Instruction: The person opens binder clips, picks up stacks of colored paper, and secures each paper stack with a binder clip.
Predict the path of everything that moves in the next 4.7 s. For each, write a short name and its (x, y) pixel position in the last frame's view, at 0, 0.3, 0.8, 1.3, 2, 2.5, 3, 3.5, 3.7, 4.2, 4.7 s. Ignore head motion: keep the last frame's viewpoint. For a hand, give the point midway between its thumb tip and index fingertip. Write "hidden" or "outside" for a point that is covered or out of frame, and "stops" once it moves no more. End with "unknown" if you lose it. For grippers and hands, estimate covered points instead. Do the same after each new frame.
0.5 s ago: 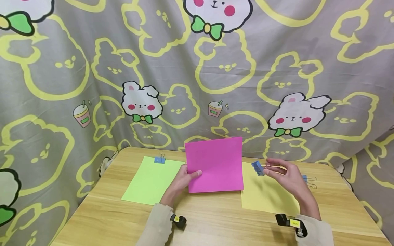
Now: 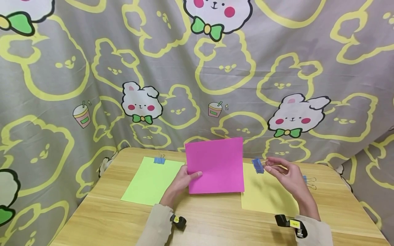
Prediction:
pink paper stack: (215, 166) (216, 166) (219, 166) (221, 167) (222, 167) stops
blue binder clip: (259, 166) (257, 164) (257, 163) (257, 163) (253, 162) stops
left hand: (202, 171) (203, 172) (206, 172) (207, 173) (209, 173) stops

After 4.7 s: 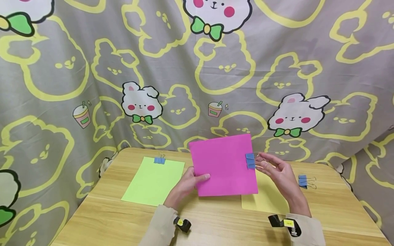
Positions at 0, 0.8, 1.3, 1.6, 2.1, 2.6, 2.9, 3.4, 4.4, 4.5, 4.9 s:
pink paper stack: (224, 166) (228, 179) (229, 191) (228, 199) (225, 202) (217, 199) (213, 196) (211, 188) stops
blue binder clip: (251, 161) (249, 165) (245, 170) (240, 175) (235, 179) (225, 171) (220, 169) (211, 163) (208, 165) stops
left hand: (211, 175) (209, 172) (208, 181) (213, 186) (214, 181) (205, 175) (201, 173) (193, 170) (187, 169) (187, 170) (189, 173)
right hand: (263, 159) (261, 161) (255, 164) (246, 167) (240, 171) (254, 167) (285, 164) (317, 174) (316, 181) stops

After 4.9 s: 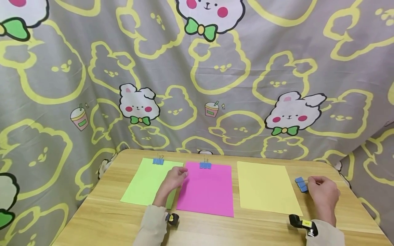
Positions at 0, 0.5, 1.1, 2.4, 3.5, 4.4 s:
yellow paper stack: (266, 187) (266, 187) (266, 187) (263, 190) (265, 195) (265, 199)
left hand: (187, 173) (211, 177) (247, 183) (255, 181) stops
right hand: (315, 180) (317, 179) (310, 179) (307, 178) (310, 176) (310, 176)

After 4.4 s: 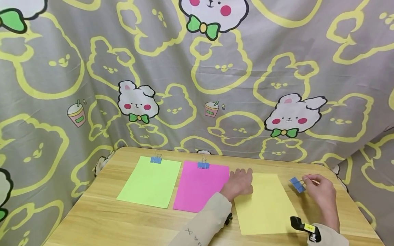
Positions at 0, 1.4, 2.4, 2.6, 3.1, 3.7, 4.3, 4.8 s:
blue binder clip: (298, 184) (300, 181) (291, 184) stops
yellow paper stack: (265, 202) (249, 181) (208, 165) (198, 161) (199, 171) (202, 180) (201, 167) (201, 164)
left hand: (251, 183) (226, 168) (187, 164) (182, 163) (181, 170) (183, 174) (180, 157) (182, 162)
right hand: (308, 178) (312, 176) (298, 177) (298, 177) (298, 177) (299, 177) (297, 177) (296, 176)

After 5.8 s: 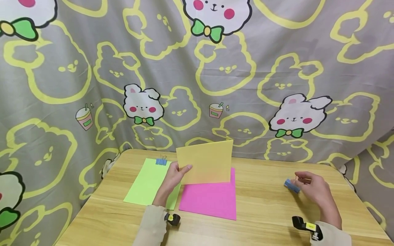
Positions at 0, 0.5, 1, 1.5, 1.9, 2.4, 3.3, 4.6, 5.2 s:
blue binder clip: (292, 186) (291, 187) (291, 187) (291, 188) (289, 187) (286, 186) (283, 184) (280, 181) (274, 175)
right hand: (297, 177) (295, 179) (294, 181) (294, 182) (292, 183) (290, 184) (288, 180) (286, 178) (281, 177)

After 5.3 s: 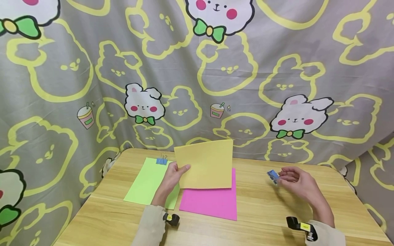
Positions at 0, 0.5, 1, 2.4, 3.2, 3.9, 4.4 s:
blue binder clip: (273, 176) (271, 176) (269, 173) (266, 170) (262, 169) (261, 169) (259, 172)
yellow paper stack: (205, 165) (207, 167) (209, 168) (210, 168) (211, 169) (212, 170) (215, 172)
left hand: (190, 165) (192, 166) (193, 166) (195, 167) (196, 168) (197, 168) (200, 169)
right hand: (281, 177) (277, 174) (276, 171) (275, 171) (271, 169) (270, 169) (268, 171)

